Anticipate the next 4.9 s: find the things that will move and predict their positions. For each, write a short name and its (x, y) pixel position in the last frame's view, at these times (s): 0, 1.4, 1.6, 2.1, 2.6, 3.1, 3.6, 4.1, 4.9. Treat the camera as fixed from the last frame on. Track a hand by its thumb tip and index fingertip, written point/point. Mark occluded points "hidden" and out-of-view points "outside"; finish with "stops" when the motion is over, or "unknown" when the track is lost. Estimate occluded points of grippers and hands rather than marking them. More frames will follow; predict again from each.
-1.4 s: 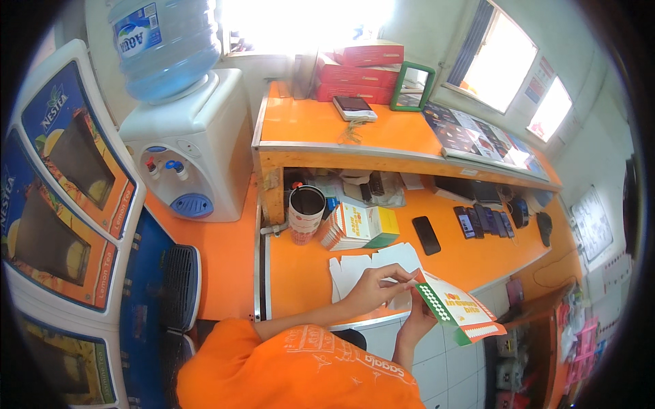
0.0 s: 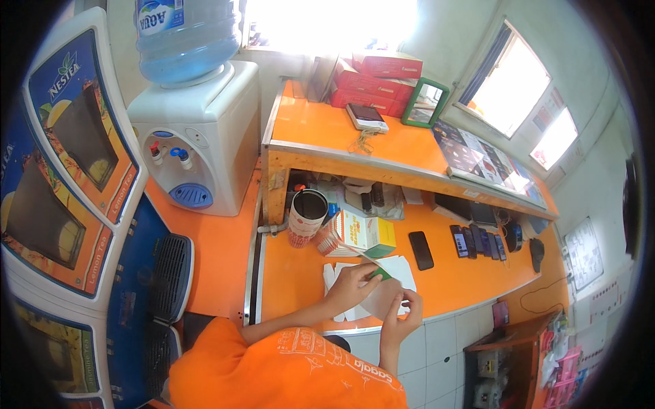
printed cardboard food box: (377, 286) (369, 276) (371, 265) (402, 312) (415, 318) (398, 324) (402, 321) (402, 317) (394, 338)
left hand: (380, 281)/(379, 268) (386, 292)/(386, 284) (379, 283)/(379, 281) (405, 312)/(409, 300) (401, 326)/(420, 311) (415, 296)/(424, 281) (418, 304)/(428, 290) (418, 291)/(425, 281) (401, 322)/(417, 298)
right hand: (397, 297)/(401, 292) (392, 309)/(400, 300) (385, 306)/(392, 297) (406, 327)/(413, 318) (411, 331)/(419, 324) (420, 320)/(420, 319) (424, 318)/(423, 317) (420, 318)/(424, 315) (433, 323)/(434, 314)

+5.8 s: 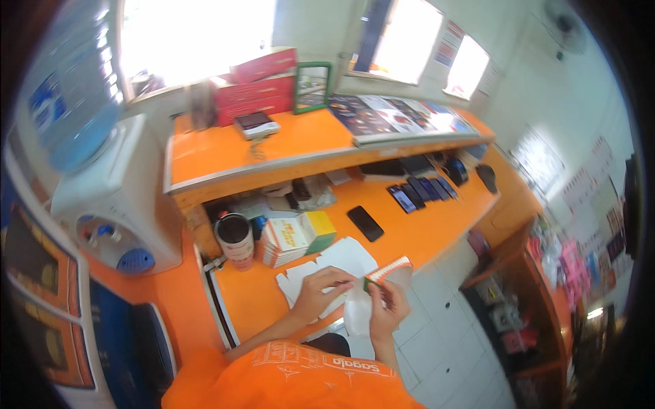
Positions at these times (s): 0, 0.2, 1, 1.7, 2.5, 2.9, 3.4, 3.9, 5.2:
printed cardboard food box: (372, 294) (373, 299) (372, 304) (376, 301) (396, 310) (393, 312) (413, 291) (388, 287) (354, 318)
left hand: (349, 287)/(352, 278) (342, 285)/(343, 267) (353, 274)/(353, 258) (353, 269)/(350, 269) (370, 277)/(368, 274) (367, 282)/(364, 279) (375, 292)/(382, 278) (369, 292)/(369, 269) (366, 277)/(366, 270)
right hand: (371, 286)/(376, 284) (367, 296)/(372, 291) (360, 294)/(370, 286) (356, 291)/(369, 279) (376, 299)/(385, 291) (378, 303)/(383, 298) (388, 299)/(402, 286) (398, 299)/(398, 291) (385, 272)/(377, 273)

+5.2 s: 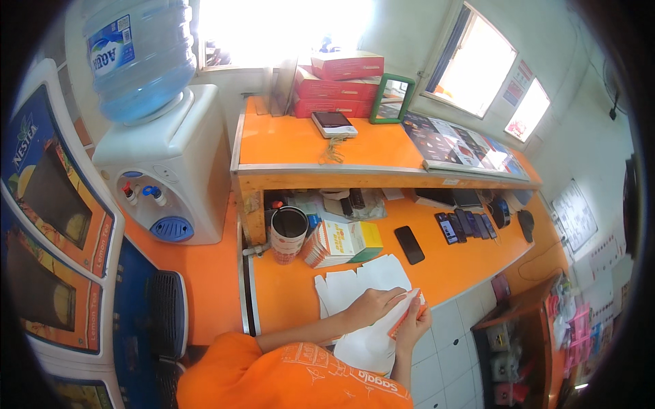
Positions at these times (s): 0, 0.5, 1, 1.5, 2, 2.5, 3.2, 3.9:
printed cardboard food box: (379, 335) (403, 328) (431, 364) (417, 369) (414, 370) (416, 376) (441, 372) (386, 294)
left hand: (401, 300)/(402, 294) (411, 308)/(411, 302) (445, 344)/(446, 337) (420, 353)/(429, 343) (424, 353)/(431, 343) (432, 369)/(445, 357) (422, 370)/(436, 358) (389, 252)/(390, 249)
right hand: (419, 299)/(410, 298) (450, 306)/(439, 303) (437, 379)/(442, 375) (419, 381)/(431, 382) (428, 382)/(436, 381) (428, 388)/(426, 385) (441, 381)/(454, 391) (391, 331)/(409, 310)

